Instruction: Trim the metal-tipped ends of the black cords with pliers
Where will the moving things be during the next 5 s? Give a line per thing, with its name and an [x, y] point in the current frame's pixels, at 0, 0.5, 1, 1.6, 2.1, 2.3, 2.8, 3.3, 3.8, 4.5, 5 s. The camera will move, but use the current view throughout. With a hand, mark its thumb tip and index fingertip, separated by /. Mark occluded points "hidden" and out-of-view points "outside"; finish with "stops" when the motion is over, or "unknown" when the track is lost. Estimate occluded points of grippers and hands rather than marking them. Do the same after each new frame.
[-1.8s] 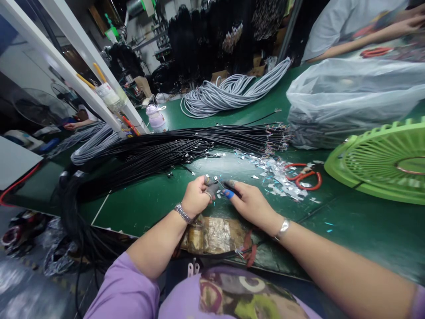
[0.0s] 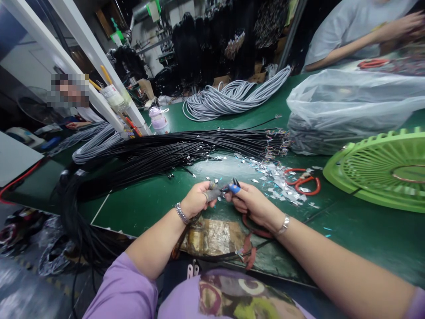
red-handled pliers: [238, 190] [236, 192] [238, 193] [236, 193] [239, 196] [237, 195] [236, 194] [234, 196] [234, 201] [235, 200] [233, 193]
right hand: [227, 185]/[229, 194] [219, 197]/[224, 192] [224, 195]/[225, 194] [221, 194]/[224, 195] [225, 193]/[226, 194] [222, 194]/[223, 194] [223, 188]/[222, 194] [220, 187]/[219, 193] [220, 187]/[220, 196] [224, 189]/[222, 200] [216, 196]/[219, 196]

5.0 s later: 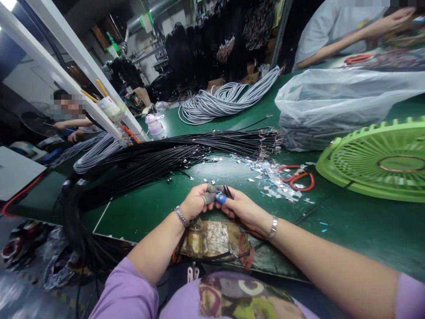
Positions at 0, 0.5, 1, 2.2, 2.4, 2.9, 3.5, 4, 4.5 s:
red-handled pliers: [228, 194] [230, 193] [231, 194] [233, 197] [227, 199] [250, 181] [237, 193] [234, 196] [232, 193]
left hand: [222, 194]/[216, 197] [221, 192]/[214, 196] [220, 194]/[214, 196] [220, 203]/[214, 205] [212, 204]/[213, 203] [216, 197]/[208, 199] [218, 192]/[209, 195] stops
right hand: [212, 198]/[216, 198] [213, 196]/[213, 193] [214, 199]/[216, 192] [218, 204]/[227, 208] [227, 202]/[228, 203] [237, 187]/[243, 191] [220, 186]/[223, 192] [221, 195]/[224, 198] [215, 193]/[221, 197]

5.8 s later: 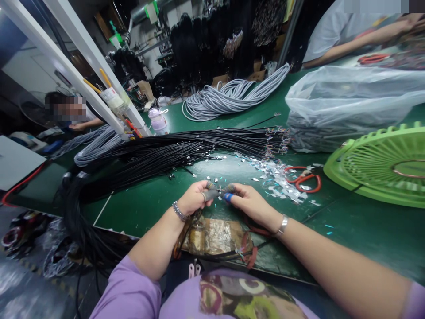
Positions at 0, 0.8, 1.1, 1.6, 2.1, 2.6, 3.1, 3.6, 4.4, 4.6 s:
left hand: [223, 192]/[214, 193] [224, 199]/[216, 196] [224, 199]/[217, 198] [225, 199]/[216, 197] [225, 201]/[217, 199] [227, 193]/[217, 194] [226, 191]/[215, 193] [227, 195]/[217, 194] [225, 197]/[219, 197] [218, 194]/[217, 193]
right hand: [223, 195]/[226, 198] [223, 190]/[227, 198] [222, 196]/[226, 198] [222, 195]/[226, 198] [222, 197]/[226, 200] [221, 195]/[226, 198] [221, 191]/[225, 195] [221, 195]/[227, 198] [223, 187]/[226, 192] [226, 183]/[231, 191]

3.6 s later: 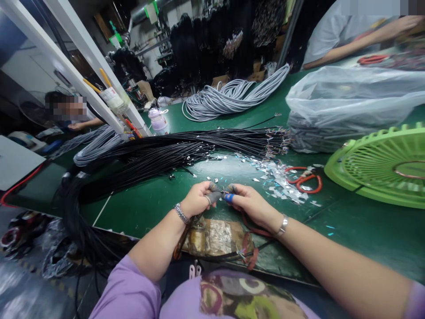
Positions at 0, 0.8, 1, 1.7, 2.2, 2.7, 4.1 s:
red-handled pliers: [236, 196] [237, 192] [237, 189] [237, 192] [235, 189] [240, 196] outside
black cord with metal tip: [221, 193] [222, 193] [222, 190] [222, 190] [221, 190] [222, 198] outside
left hand: [228, 195]/[218, 195] [226, 198]/[219, 198] [219, 194]/[218, 194] [224, 191]/[217, 191] [227, 192]/[218, 190] [227, 201]/[218, 201] outside/[175, 315]
right hand: [222, 196]/[228, 199] [223, 187]/[226, 192] [227, 183]/[232, 192] [231, 195]/[237, 199] [223, 189]/[226, 192] [224, 201]/[228, 202] outside

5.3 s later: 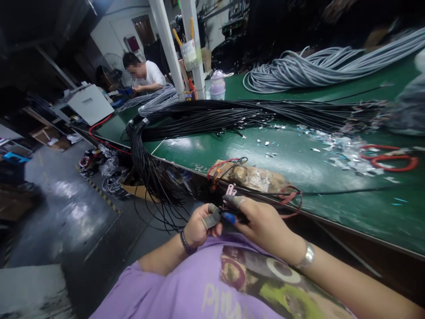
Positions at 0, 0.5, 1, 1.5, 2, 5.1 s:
red-handled pliers: [238, 214] [238, 225] [240, 196] [238, 200] [239, 200] [293, 151]
black cord with metal tip: [220, 213] [225, 231] [220, 204] [223, 203] [224, 204] hidden
left hand: [219, 213]/[217, 217] [225, 234]/[220, 232] [214, 208]/[216, 204] [216, 208]/[219, 203] [217, 209]/[220, 207] unknown
right hand: [234, 215]/[225, 207] [228, 231]/[233, 236] [229, 189]/[230, 202] [232, 183]/[229, 197] [233, 184]/[228, 198] [284, 166]/[288, 152]

